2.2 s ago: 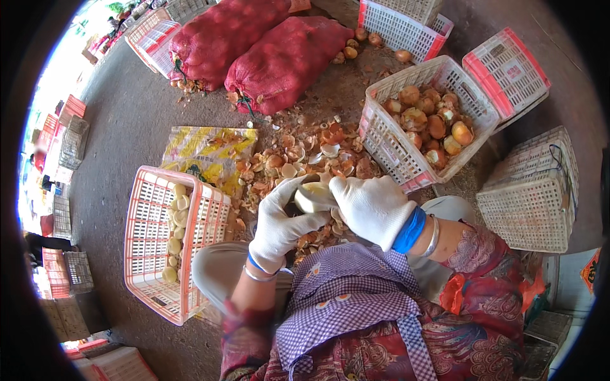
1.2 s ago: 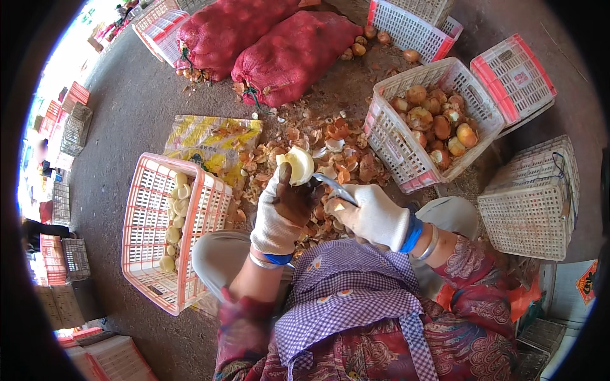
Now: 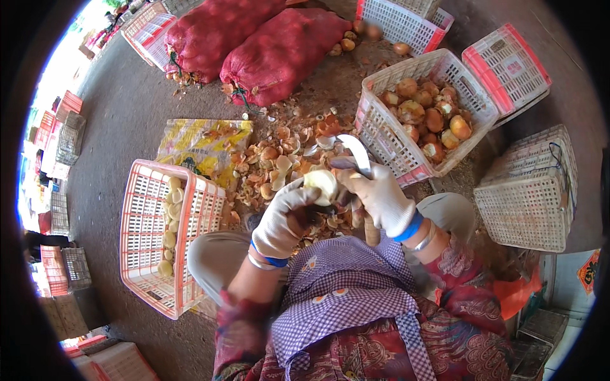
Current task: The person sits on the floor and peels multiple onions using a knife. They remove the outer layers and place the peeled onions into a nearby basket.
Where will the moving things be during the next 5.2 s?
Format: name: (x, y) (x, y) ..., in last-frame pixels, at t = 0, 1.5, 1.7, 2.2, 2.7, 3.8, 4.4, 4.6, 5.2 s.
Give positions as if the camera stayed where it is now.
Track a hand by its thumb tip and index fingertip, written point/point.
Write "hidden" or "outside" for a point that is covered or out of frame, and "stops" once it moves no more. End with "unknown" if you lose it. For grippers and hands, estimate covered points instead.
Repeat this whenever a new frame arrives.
curved knife with wooden handle: (363, 170) (315, 180) (321, 182) (367, 152) (356, 173) (372, 222) (408, 210) (412, 210) (407, 208)
small pale peeled onion: (319, 186) (302, 175) (309, 179) (315, 173) (328, 182) hidden hidden hidden hidden
left hand: (312, 188)/(323, 178) (295, 178)/(302, 161) (300, 180)/(308, 167) (308, 180)/(306, 153) (338, 199)/(316, 158) (391, 100)/(384, 83) (372, 118)/(369, 111) (371, 118)/(369, 112) (396, 103)/(390, 99)
right hand: (343, 173)/(333, 168) (325, 180)/(327, 169) (331, 179)/(332, 164) (351, 161)/(346, 155) (342, 187)/(335, 182) (371, 227)/(363, 224) (405, 210)/(396, 210) (409, 207)/(399, 208) (402, 206)/(392, 208)

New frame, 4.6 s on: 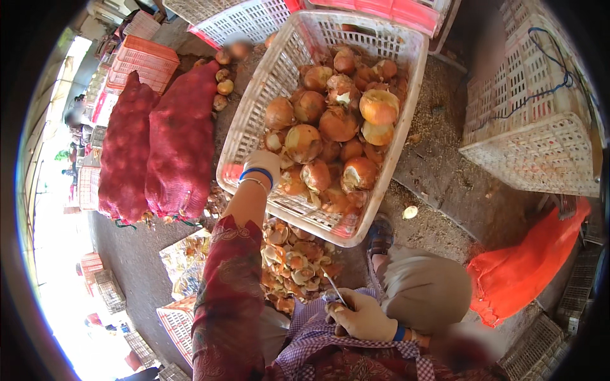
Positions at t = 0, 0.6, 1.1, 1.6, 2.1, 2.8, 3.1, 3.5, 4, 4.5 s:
curved knife with wooden handle: (340, 297) (332, 299) (300, 288) (241, 296) (217, 290) (210, 301) (217, 296) (224, 305) (223, 314) (224, 307)
large yellow onion: hidden (263, 178) (238, 286) (227, 313) (202, 307) (211, 306) (203, 315) (185, 325) (192, 319) (204, 319)
left hand: (272, 177)/(268, 168) (259, 172)/(257, 162) (211, 297)/(221, 258) (199, 330)/(201, 291) (209, 352)/(185, 289) (239, 323)/(184, 291) (227, 339)/(183, 291) (196, 351)/(173, 299) (209, 342)/(177, 297) (230, 342)/(185, 298)
right hand: (329, 304)/(325, 302) (320, 308)/(317, 305) (276, 303)/(279, 281) (219, 293)/(222, 283) (198, 287)/(211, 285) (207, 320)/(204, 295) (214, 308)/(207, 294) (223, 311)/(202, 289) (233, 315)/(200, 294) (234, 310)/(205, 294)

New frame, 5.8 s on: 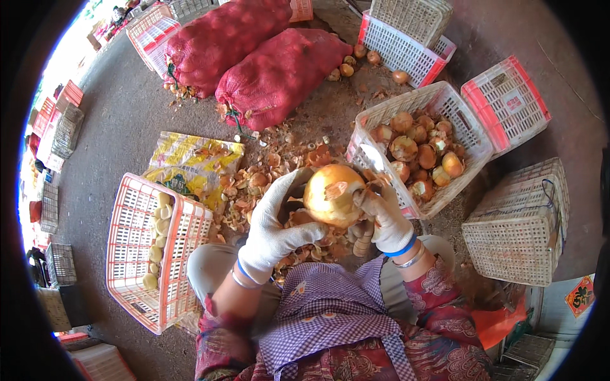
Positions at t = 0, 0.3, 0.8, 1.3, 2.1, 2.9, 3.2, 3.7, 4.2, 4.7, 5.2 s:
curved knife with wooden handle: (379, 181) (384, 174) (350, 203) (344, 204) (340, 201) (368, 204) (369, 204) (378, 188) (330, 223) (325, 215) (331, 207)
large yellow onion: (335, 194) (340, 189) (305, 193) (313, 198) (309, 193) (313, 210) (316, 205) (317, 209) (297, 193) (295, 194) (301, 191)
left hand: (324, 236)/(305, 171) (327, 225)/(313, 176) (292, 212)/(300, 172) (313, 218)/(304, 174) (318, 211)/(292, 172) (311, 235)/(302, 180) (319, 231)/(304, 174) (314, 220)/(316, 184) (310, 213)/(282, 172) (315, 212)/(284, 174) (318, 212)/(291, 181)
right hand: (360, 191)/(344, 172) (360, 194)/(351, 165) (349, 215)/(349, 170) (348, 216)/(345, 175) (346, 210)/(341, 183) (350, 224)/(338, 221) (351, 198)/(336, 198) (354, 189)/(349, 194) (329, 222)/(333, 211) (329, 225)/(331, 214) (325, 215)/(325, 207)

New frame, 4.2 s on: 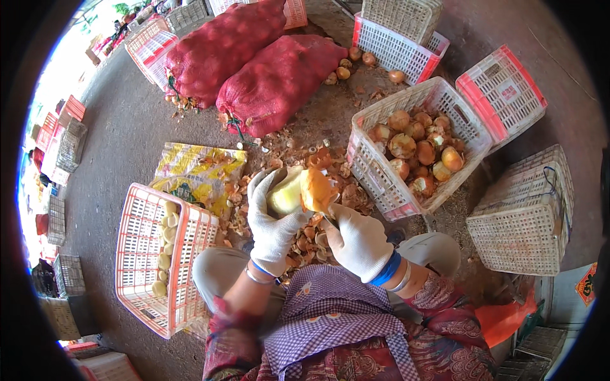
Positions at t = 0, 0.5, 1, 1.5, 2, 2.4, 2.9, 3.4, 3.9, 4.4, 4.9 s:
curved knife with wooden handle: (329, 219) (324, 212) (330, 205) (334, 208) (360, 192) (361, 188) (364, 189) (363, 186) (394, 183) (405, 182) (440, 187)
large yellow onion: (295, 191) (293, 193) (299, 189) (301, 198) (290, 196) (289, 193) (306, 186) (297, 202) (293, 197) (325, 208) (295, 192)
left hand: (308, 210)/(280, 173) (314, 210)/(283, 174) (317, 209)/(288, 180) (326, 224)/(286, 180) (274, 216)/(274, 165) (264, 202)/(282, 164) (313, 215)/(290, 163) (274, 212)/(298, 172) (255, 193)/(289, 170) (303, 191)/(332, 185) (264, 187)/(296, 169)
right hand: (327, 219)/(331, 208) (328, 222)/(329, 211) (324, 213)/(324, 204) (331, 211)/(328, 178) (336, 195)/(330, 203) (340, 189)/(331, 194) (335, 191)/(329, 178) (347, 178)/(340, 180) (376, 177)/(367, 178) (387, 186)/(370, 179) (437, 169)/(417, 175)

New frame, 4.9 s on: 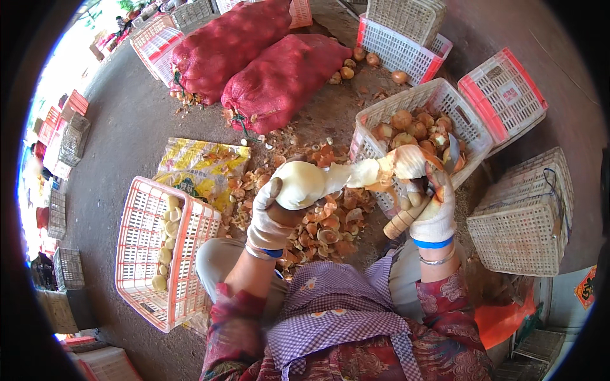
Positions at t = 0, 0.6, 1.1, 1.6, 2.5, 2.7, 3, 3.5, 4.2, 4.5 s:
curved knife with wooden handle: (440, 181) (358, 199) (372, 191) (340, 205) (360, 193) (361, 197) (381, 187) (378, 183) (379, 190) (384, 190)
large yellow onion: (299, 185) (311, 204) (307, 197) (299, 194) (307, 199) (316, 192) (328, 186) (332, 188) (329, 197) (325, 176)
left hand: (270, 179)/(300, 163) (287, 210)/(312, 164) (271, 195)/(308, 154) (268, 203)/(294, 144) (273, 207)/(305, 146) (293, 214)/(316, 153) (304, 190)/(316, 157) (310, 180)/(328, 166) (337, 225)/(324, 160) (314, 188)/(319, 154)
right hand: (437, 163)/(418, 169) (340, 202)/(337, 179) (342, 197)/(337, 188) (333, 214)/(339, 177) (335, 197)/(324, 204) (338, 199)/(327, 200) (361, 185)/(352, 180) (359, 178)/(355, 176) (360, 187)/(359, 165) (355, 191)/(354, 172)

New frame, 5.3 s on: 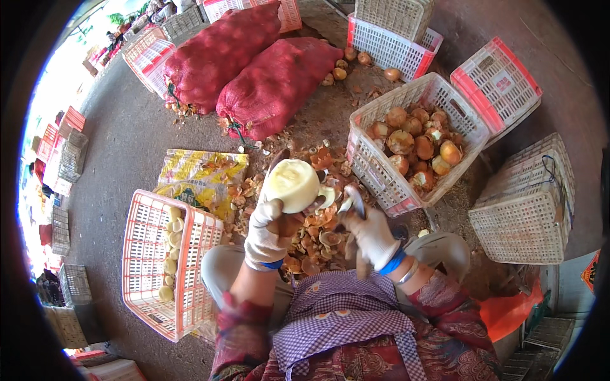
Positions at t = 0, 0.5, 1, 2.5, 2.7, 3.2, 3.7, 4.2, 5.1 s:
curved knife with wooden handle: (359, 210) (365, 242) (335, 229) (299, 208) (298, 208) (330, 199) (341, 191) (348, 193) (348, 234)
large yellow onion: (292, 186) (300, 204) (297, 210) (306, 214) (308, 214) (309, 220) (303, 223) (269, 224) hidden
left hand: (272, 201)/(288, 163) (306, 232)/(302, 173) (306, 245)/(293, 178) (324, 233)/(306, 192) (321, 232)/(310, 194) (312, 236)/(320, 201) (291, 245)/(309, 201) (253, 241)/(267, 201) (279, 127)/(274, 111)
right hand: (343, 212)/(340, 211) (345, 256)/(344, 240) (333, 239)/(333, 189) (327, 219)/(323, 172) (330, 214)/(323, 171) (329, 217)/(323, 188) (343, 202)/(344, 169) (343, 206)/(347, 195) (369, 246)/(363, 217)

